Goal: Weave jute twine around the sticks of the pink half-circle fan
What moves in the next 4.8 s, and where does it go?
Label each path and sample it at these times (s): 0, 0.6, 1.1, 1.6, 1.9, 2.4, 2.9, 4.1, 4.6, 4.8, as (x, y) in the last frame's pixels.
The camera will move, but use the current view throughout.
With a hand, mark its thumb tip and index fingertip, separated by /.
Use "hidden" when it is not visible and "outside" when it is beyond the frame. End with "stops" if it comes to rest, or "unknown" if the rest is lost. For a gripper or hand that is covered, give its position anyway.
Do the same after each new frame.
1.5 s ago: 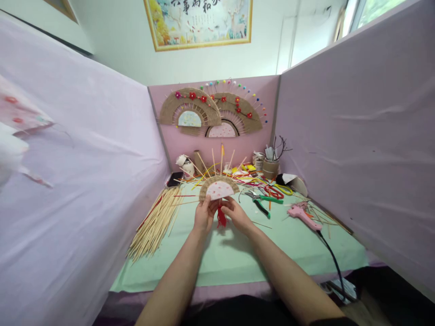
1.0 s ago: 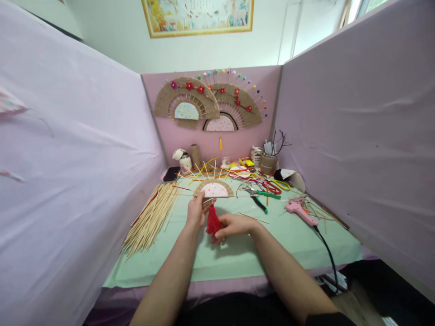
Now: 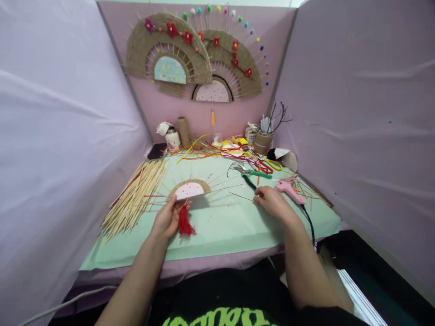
pink half-circle fan with sticks and red tassel: (189, 190) (203, 195) (202, 200) stops
red pen: hidden hidden hidden hidden (231, 161) (226, 172) (260, 161) hidden (233, 147) (233, 167)
clear plastic ruler: hidden hidden hidden hidden hidden hidden hidden hidden (220, 152) (217, 170)
left hand: (177, 196)/(182, 192) (191, 199)/(197, 199) (190, 220)/(191, 209) (209, 231)/(210, 216) (211, 233)/(218, 223) (210, 232)/(216, 226) (221, 210)/(216, 190) (215, 202)/(215, 191) (209, 197)/(211, 188) (202, 187)/(204, 181)
right hand: (255, 197)/(254, 197) (264, 180)/(264, 183) (251, 162)/(252, 161) (253, 163)/(252, 161) (232, 167)/(233, 170) (225, 169)/(221, 166) (257, 153)/(260, 152) (213, 155)/(211, 153) (224, 153)/(229, 151) (221, 164)/(230, 164)

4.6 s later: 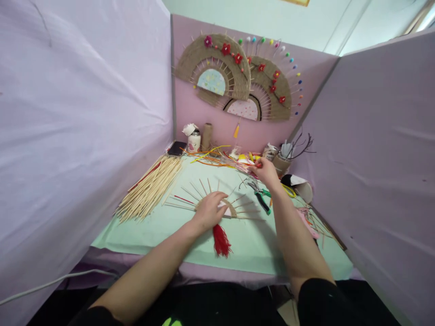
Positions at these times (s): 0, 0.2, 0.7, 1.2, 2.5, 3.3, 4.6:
red pen: (258, 164) (255, 182) (242, 187) (240, 190) (239, 187) stops
clear plastic ruler: (243, 165) (239, 181) (226, 184) (224, 188) (221, 190) (220, 172) (216, 199)
left hand: (226, 206)/(229, 197) (222, 194)/(224, 189) (224, 180)/(225, 171) (223, 187)/(225, 176) (218, 183)/(214, 176) (221, 183)/(219, 177) (222, 186)/(221, 180)
right hand: (247, 167)/(252, 166) (245, 177)/(252, 179) (233, 184)/(239, 185) (231, 187)/(236, 188) (227, 191)/(230, 191) (232, 185)/(240, 185) (232, 187)/(234, 188)

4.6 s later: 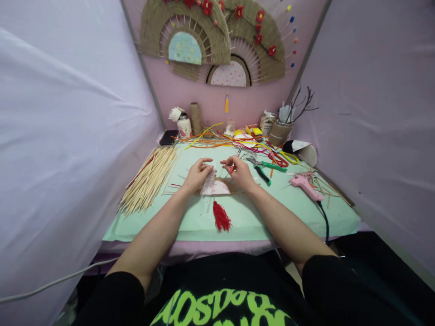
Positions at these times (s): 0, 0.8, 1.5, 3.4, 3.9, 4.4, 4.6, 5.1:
red pen: (234, 163) (230, 164) (225, 173) (229, 165) (232, 163) (232, 164) (232, 165) (226, 164)
clear plastic ruler: (210, 180) (206, 173) (211, 169) stops
left hand: (213, 166)/(213, 160) (208, 164)/(206, 167) (212, 172)/(209, 168) (212, 181)/(207, 172) (211, 181)/(206, 173) unknown
right hand: (224, 166)/(227, 166) (220, 176)/(221, 173) (217, 193)/(219, 184) (221, 177)/(220, 174) (223, 172)/(222, 171) (225, 163)/(220, 160) (225, 161)/(220, 161) (222, 164)/(221, 167)

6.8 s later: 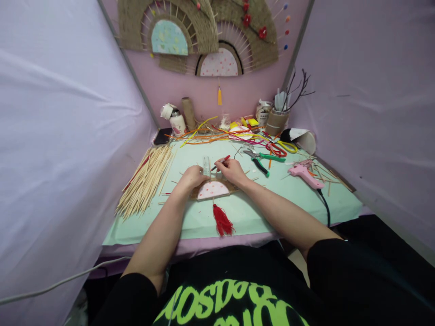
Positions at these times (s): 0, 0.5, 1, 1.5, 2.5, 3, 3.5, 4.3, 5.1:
red pen: (220, 163) (220, 163) (220, 164) (220, 164) (224, 160) (230, 155) (233, 165) (232, 167) (226, 178)
left hand: (209, 177)/(202, 170) (208, 177)/(203, 170) (208, 177)/(202, 170) (209, 177)/(203, 170) (208, 178)/(203, 170) (211, 167)/(206, 156) (212, 175)/(209, 166) stops
right hand: (217, 163)/(216, 170) (216, 163)/(217, 171) (217, 163)/(217, 171) (217, 163)/(217, 171) (220, 159)/(219, 166) (227, 157)/(228, 166) (230, 165)/(227, 169) (228, 168)/(226, 172) (225, 181)/(217, 180)

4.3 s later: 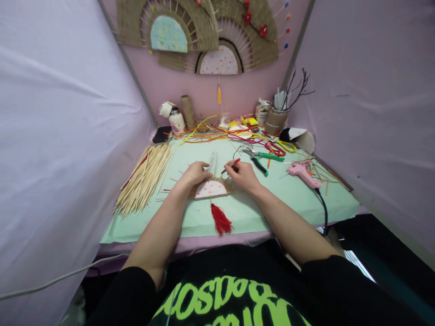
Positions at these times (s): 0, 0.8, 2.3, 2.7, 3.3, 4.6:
red pen: (231, 166) (225, 177) (220, 177) (223, 174) (232, 164) (229, 166)
right hand: (227, 166)/(224, 171) (223, 180)/(216, 179) (221, 185)/(212, 180) (222, 180)/(214, 176) (227, 163)/(223, 163) (226, 165)/(223, 169)

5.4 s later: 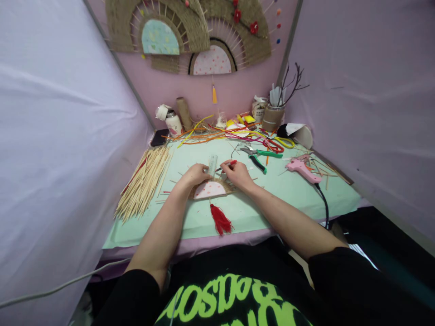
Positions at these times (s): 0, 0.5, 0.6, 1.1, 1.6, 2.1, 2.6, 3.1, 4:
red pen: (226, 166) (226, 165) (226, 165) (227, 166) (230, 163) (231, 165) (223, 165) (227, 164) (234, 162)
right hand: (223, 165)/(221, 171) (224, 165)/(221, 171) (224, 165)/(222, 171) (224, 165)/(222, 171) (226, 163)/(223, 168) (231, 169)/(224, 164) (225, 170)/(216, 164) (226, 169)/(220, 164) (229, 159)/(223, 163)

